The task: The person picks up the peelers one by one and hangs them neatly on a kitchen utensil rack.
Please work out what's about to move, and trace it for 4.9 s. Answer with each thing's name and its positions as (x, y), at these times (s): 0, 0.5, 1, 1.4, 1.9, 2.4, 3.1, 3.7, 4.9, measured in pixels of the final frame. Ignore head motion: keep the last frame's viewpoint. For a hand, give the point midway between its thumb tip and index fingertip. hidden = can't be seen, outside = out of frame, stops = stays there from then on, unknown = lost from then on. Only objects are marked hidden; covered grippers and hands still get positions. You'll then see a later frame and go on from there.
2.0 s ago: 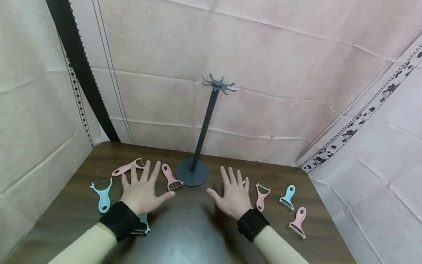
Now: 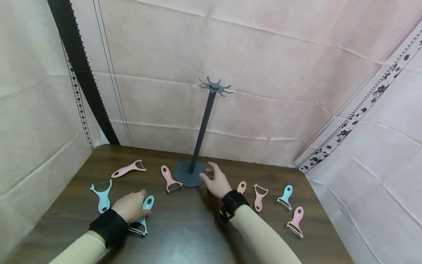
light blue peeler: (144, 216) (143, 217) (144, 215) (148, 187) (167, 153) (185, 126) (193, 103) (195, 91) (204, 97)
left hand: (146, 207) (146, 211) (144, 214) (148, 185) (165, 150) (183, 122) (192, 100) (195, 88) (208, 98)
right hand: (204, 168) (190, 164) (192, 170) (190, 173) stops

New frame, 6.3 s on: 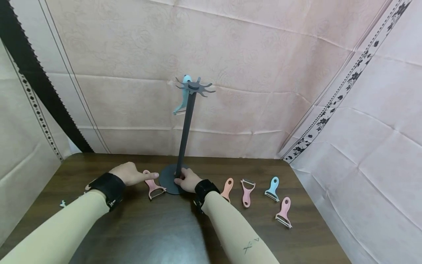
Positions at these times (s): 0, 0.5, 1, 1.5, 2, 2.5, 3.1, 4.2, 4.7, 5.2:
pink peeler: (152, 186) (153, 185) (153, 185) (150, 183) (152, 183) (151, 185) (150, 179) (167, 97) (168, 91) (171, 91)
left hand: (143, 176) (151, 186) (152, 190) (146, 189) (150, 188) (148, 190) (149, 179) (163, 97) (165, 91) (169, 91)

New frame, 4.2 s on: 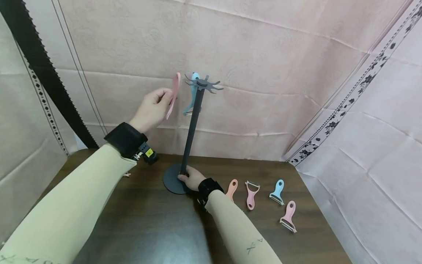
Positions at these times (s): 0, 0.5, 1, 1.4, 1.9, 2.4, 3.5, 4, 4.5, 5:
pink peeler: (174, 96) (176, 90) (178, 90) (181, 90) (182, 92) (185, 94) (185, 96) stops
left hand: (170, 96) (173, 90) (176, 90) (179, 90) (180, 92) (183, 96) (183, 100) (173, 104) (137, 140) (102, 192)

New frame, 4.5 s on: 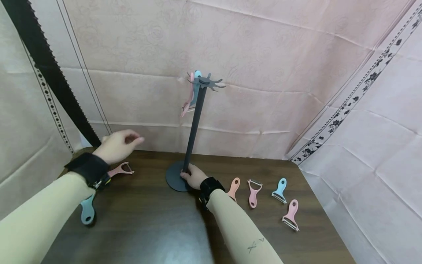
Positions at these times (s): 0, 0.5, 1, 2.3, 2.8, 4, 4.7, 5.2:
light blue peeler: (87, 207) (87, 207) (88, 206) (87, 209) (120, 186) (154, 131) (174, 103) (183, 96)
left hand: (140, 138) (106, 189) (88, 204) (85, 207) (121, 186) (153, 129) (174, 100) (181, 94)

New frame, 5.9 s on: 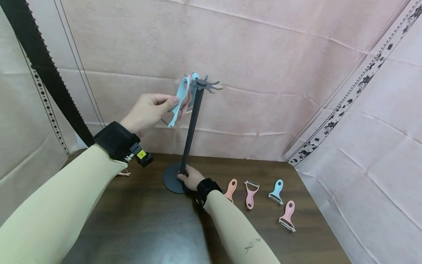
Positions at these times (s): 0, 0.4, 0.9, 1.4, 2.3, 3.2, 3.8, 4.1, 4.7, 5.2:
light blue peeler: (179, 101) (180, 103) (184, 106) (188, 108) stops
pink peeler: (124, 173) (124, 173) (124, 173) (124, 173) (124, 173) (115, 173) (116, 179) (117, 180) (120, 182) (118, 187)
left hand: (177, 100) (177, 103) (180, 105) (172, 114) (125, 159) (112, 174) (115, 176) unknown

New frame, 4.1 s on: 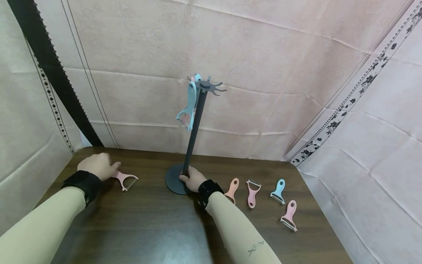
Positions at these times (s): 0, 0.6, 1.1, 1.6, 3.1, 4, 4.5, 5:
pink peeler: (122, 177) (124, 179) (122, 183) (124, 169) (136, 149) (163, 134) (181, 117) (190, 110)

